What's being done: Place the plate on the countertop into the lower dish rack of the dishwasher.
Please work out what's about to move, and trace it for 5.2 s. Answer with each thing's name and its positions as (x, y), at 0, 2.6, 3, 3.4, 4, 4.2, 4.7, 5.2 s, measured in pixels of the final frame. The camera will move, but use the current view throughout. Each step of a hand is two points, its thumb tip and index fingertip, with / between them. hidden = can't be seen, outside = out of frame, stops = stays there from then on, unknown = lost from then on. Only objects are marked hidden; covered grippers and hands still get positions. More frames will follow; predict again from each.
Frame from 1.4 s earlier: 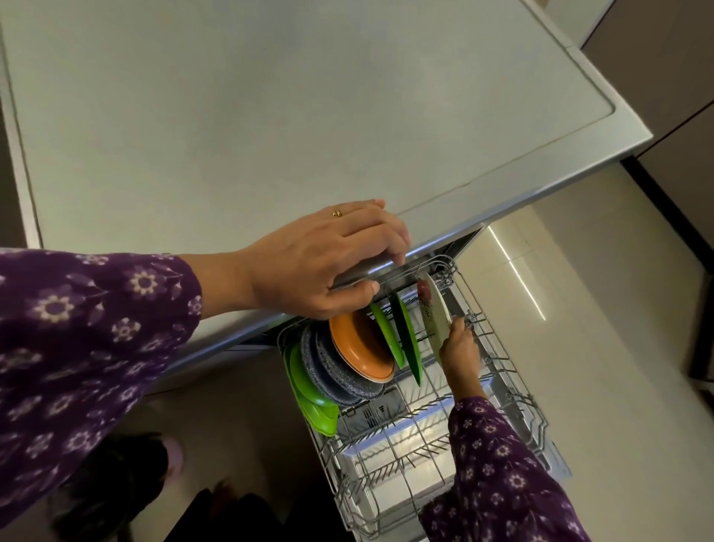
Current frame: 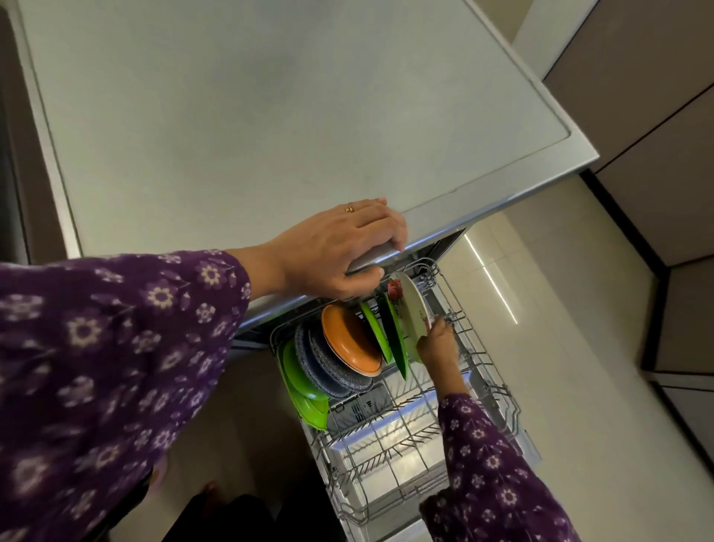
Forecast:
green leaf-shaped plate: hidden hidden outside outside (489, 365) (480, 336) (445, 297) (426, 301)
left hand: (380, 266)/(397, 248) outside outside outside (442, 286)/(448, 248) (443, 261)/(475, 238) (430, 239)/(465, 229) (428, 236)/(463, 229)

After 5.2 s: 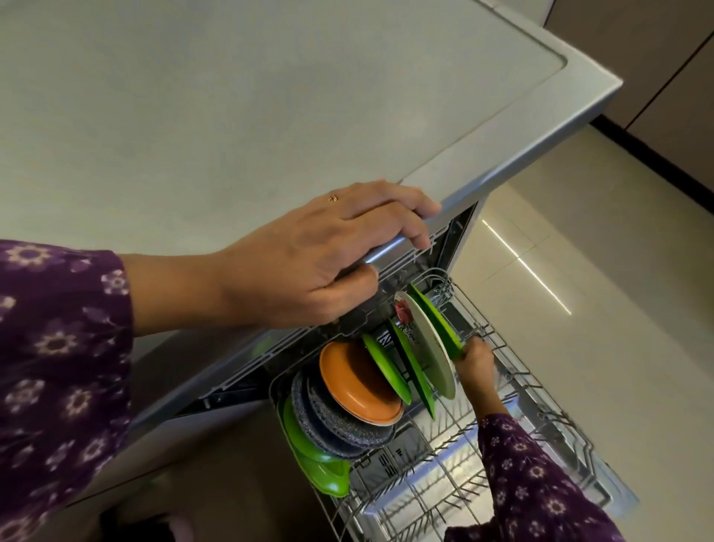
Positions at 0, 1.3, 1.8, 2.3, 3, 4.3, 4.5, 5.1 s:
left hand: (370, 260)/(422, 238) (74, 532)/(114, 456) outside unknown
right hand: (465, 358)/(462, 353) outside outside unknown

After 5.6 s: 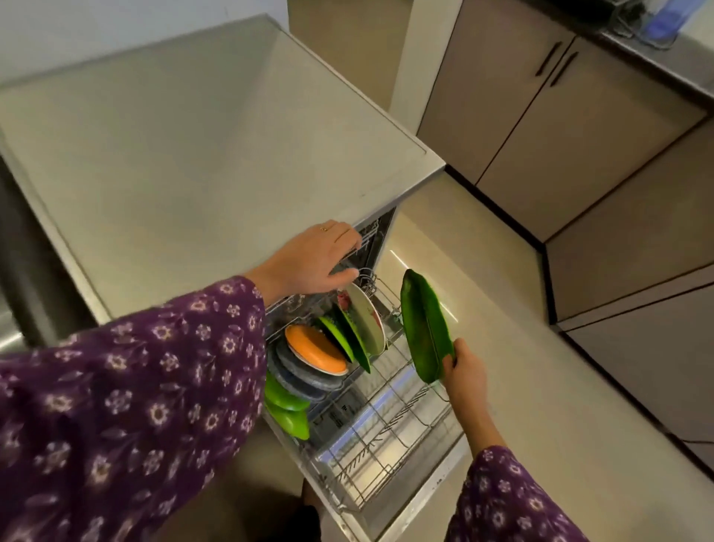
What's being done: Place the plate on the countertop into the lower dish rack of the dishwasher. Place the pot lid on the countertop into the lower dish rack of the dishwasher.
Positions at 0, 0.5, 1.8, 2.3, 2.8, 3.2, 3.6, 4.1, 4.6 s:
green leaf-shaped plate: (426, 325) (403, 301) (379, 302) hidden hidden hidden hidden hidden hidden
left hand: (358, 270)/(357, 247) (371, 234)/(379, 215) (367, 234)/(377, 213) (361, 227)/(362, 216) outside unknown
right hand: (450, 357)/(447, 359) (419, 318)/(420, 313) (401, 312)/(400, 308) (364, 305)/(362, 304) (107, 471)/(113, 472) unknown

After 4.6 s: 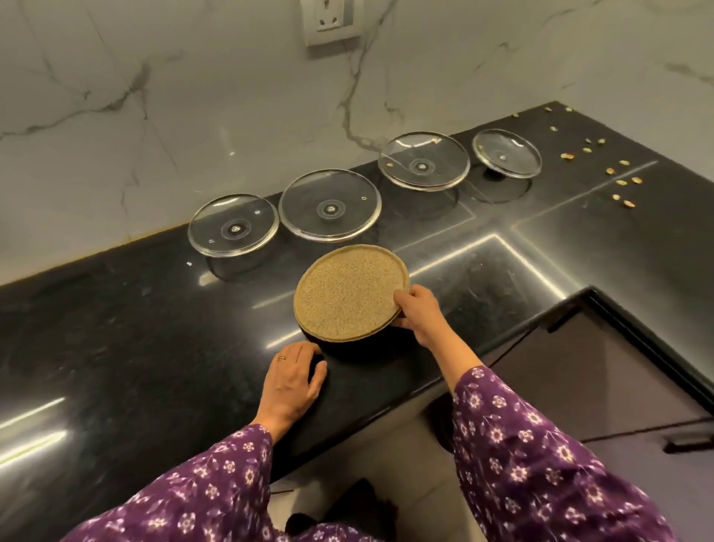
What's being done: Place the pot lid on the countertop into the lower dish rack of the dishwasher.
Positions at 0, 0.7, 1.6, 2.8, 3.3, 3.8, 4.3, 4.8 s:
round beige plate: (350, 293) outside outside outside outside outside outside outside
left hand: (321, 363)/(316, 358) outside/(629, 527) outside outside outside outside outside outside
right hand: (394, 297)/(392, 297) outside outside outside outside outside outside outside

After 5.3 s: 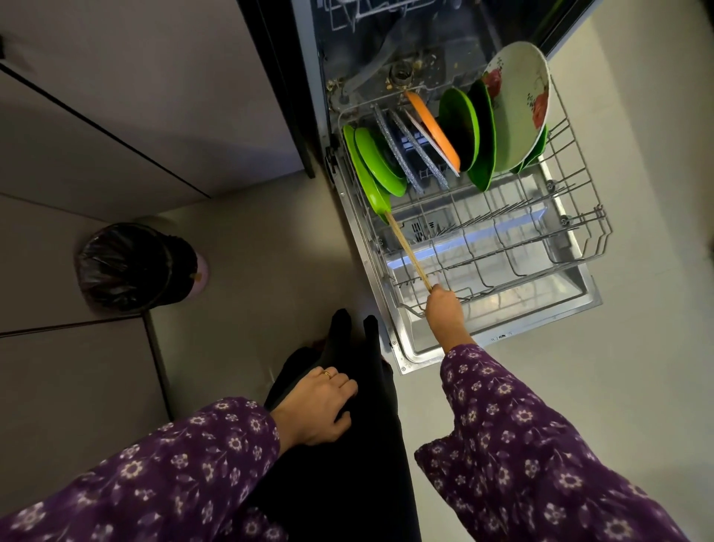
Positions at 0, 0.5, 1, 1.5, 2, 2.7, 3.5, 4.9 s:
left hand: (352, 413)/(352, 393) (294, 442)/(297, 419) outside unknown
right hand: (435, 298)/(437, 296) (414, 291)/(424, 277) outside unknown

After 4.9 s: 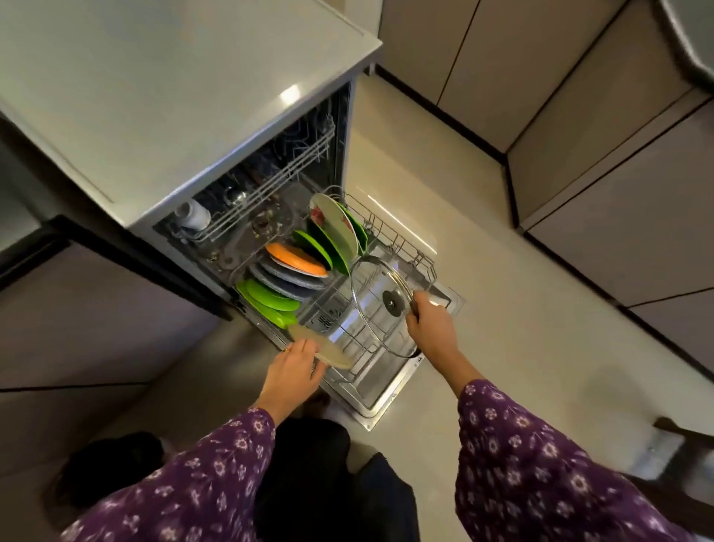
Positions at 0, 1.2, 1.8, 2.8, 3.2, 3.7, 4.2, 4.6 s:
large glass pot lid: (386, 305) (354, 303) (350, 303) hidden hidden hidden hidden hidden
left hand: (320, 367)/(314, 359) (323, 304)/(318, 298) (277, 328)/(271, 320) outside unknown
right hand: (411, 311)/(412, 307) (375, 314)/(375, 309) (332, 312)/(332, 299) outside unknown

